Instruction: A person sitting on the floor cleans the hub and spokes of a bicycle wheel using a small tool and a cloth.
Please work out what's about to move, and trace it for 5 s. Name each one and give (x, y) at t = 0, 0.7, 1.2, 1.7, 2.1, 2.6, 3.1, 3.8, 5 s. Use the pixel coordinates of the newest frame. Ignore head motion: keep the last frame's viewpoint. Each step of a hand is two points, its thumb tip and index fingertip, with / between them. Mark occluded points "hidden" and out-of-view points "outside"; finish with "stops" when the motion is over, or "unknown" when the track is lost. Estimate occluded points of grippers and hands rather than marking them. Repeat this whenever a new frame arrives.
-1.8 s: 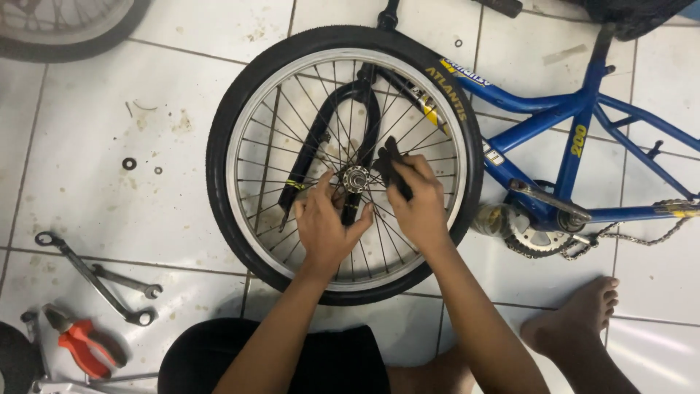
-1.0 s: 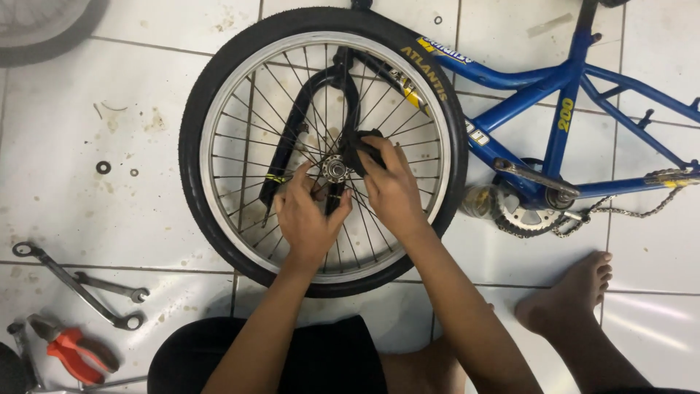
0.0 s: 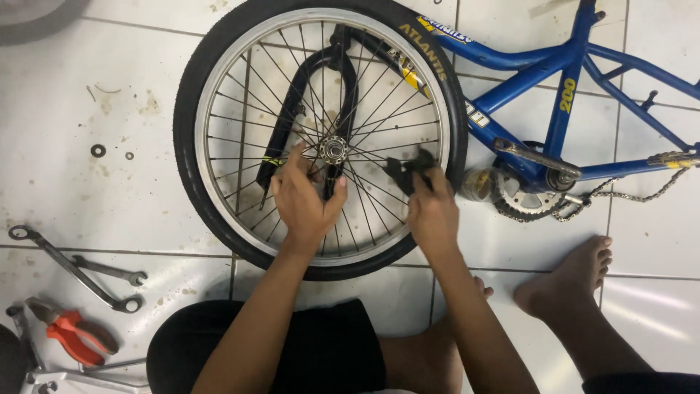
black cleaning cloth: (408, 171) (403, 159) (346, 174) (361, 211) (359, 206) (318, 221) (331, 199) (315, 174) (271, 204)
left hand: (344, 176)/(304, 144) (322, 176)/(303, 145) (297, 171)/(300, 148) (300, 170)/(307, 154) (313, 189)/(303, 154) (268, 205)/(290, 164) (271, 205)/(300, 185) (211, 191)/(158, 155) (204, 196)/(187, 186)
right hand: (416, 193)/(413, 175) (406, 184)/(400, 168) (348, 199)/(338, 183) (368, 240)/(357, 230) (370, 224)/(352, 210) (325, 248)/(315, 239) (345, 209)/(332, 201) (333, 203)/(313, 177) (271, 232)/(258, 215)

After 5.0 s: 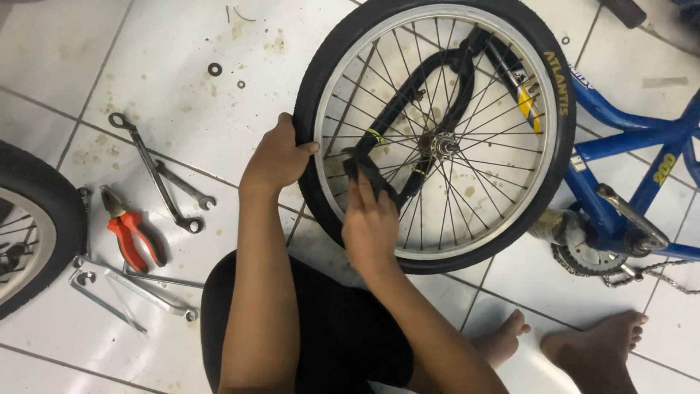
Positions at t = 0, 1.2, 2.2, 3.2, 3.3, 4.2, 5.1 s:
black cleaning cloth: (369, 175) (399, 143) (404, 102) (357, 82) (371, 91) (404, 50) (442, 75)
left hand: (313, 146)/(294, 131) (314, 145)/(297, 129) (317, 140)/(300, 108) (316, 148)/(302, 106) (315, 148)/(302, 106) (318, 147)/(305, 106) (317, 150)/(299, 83)
right hand: (358, 201)/(353, 181) (383, 171)/(390, 135) (394, 136)/(383, 109) (350, 108)/(336, 98) (375, 107)/(359, 95) (383, 82)/(375, 74) (425, 104)/(421, 99)

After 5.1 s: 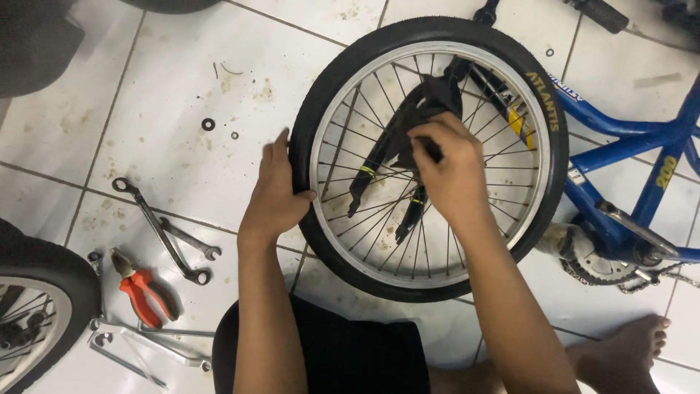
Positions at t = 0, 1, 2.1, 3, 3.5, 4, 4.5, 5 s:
black cleaning cloth: (424, 115) (407, 101) (413, 130) (477, 189) (474, 192) (453, 183) (443, 185) (458, 202)
left hand: (311, 198)/(287, 135) (411, 195)/(378, 169) (417, 201)/(385, 171) (420, 202)/(390, 172) (421, 200)/(388, 172) (413, 200)/(386, 173) (413, 203)/(386, 173) (419, 202)/(389, 174)
right hand: (411, 143)/(407, 139) (388, 121)/(384, 121) (414, 157)/(409, 156) (459, 204)/(453, 205) (457, 207)/(460, 201) (430, 210)/(421, 206) (417, 216)/(411, 213) (456, 217)/(458, 215)

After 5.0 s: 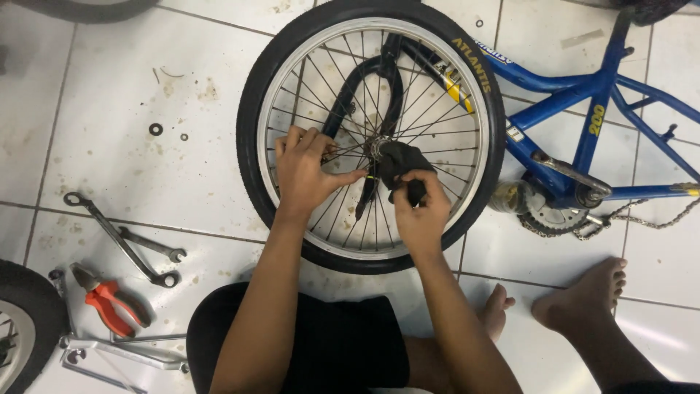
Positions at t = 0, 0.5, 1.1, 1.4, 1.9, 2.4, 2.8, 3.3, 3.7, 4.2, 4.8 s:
Atlantis bicycle wheel with silver rim: (374, 140) (377, 141) (378, 142) (379, 142) (380, 141) (378, 141) (380, 141) (380, 142) (317, 140) (233, 125) (226, 120)
black cleaning cloth: (404, 169) (408, 174) (445, 204) (438, 199) (436, 199) (432, 198) (436, 201) (441, 204) (409, 203) (326, 165) (311, 149)
left hand: (367, 174)/(335, 151) (366, 173)/(335, 150) (405, 187)/(368, 132) (407, 179)/(361, 131) (410, 168)/(372, 120) (399, 166)/(376, 124) (404, 171)/(387, 125) (397, 182)/(371, 137) (341, 190)/(294, 141) (252, 150)/(197, 110) (242, 135)/(193, 101)
right hand: (404, 183)/(405, 181) (407, 187)/(421, 185) (428, 208)/(464, 176) (422, 210)/(452, 178) (419, 211)/(445, 185) (418, 213)/(444, 187) (422, 214)/(449, 193) (425, 217)/(459, 194) (385, 224)/(424, 191) (303, 189)/(337, 154) (294, 170)/(323, 136)

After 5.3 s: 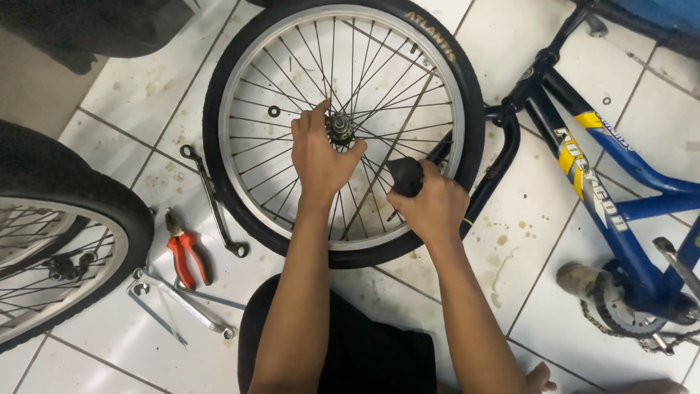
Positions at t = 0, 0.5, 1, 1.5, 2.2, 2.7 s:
black cleaning cloth: (406, 176) (407, 177) (446, 183) (447, 178) (420, 175) (420, 175)
left hand: (357, 146)/(329, 105) (314, 134)/(304, 99) (458, 193)/(478, 134) (443, 194)/(460, 161) (171, 358)/(163, 324) outside
right hand: (391, 191)/(421, 169) (391, 188)/(417, 163) (454, 194)/(461, 172) (474, 196)/(482, 165) (216, 308)/(195, 308) outside

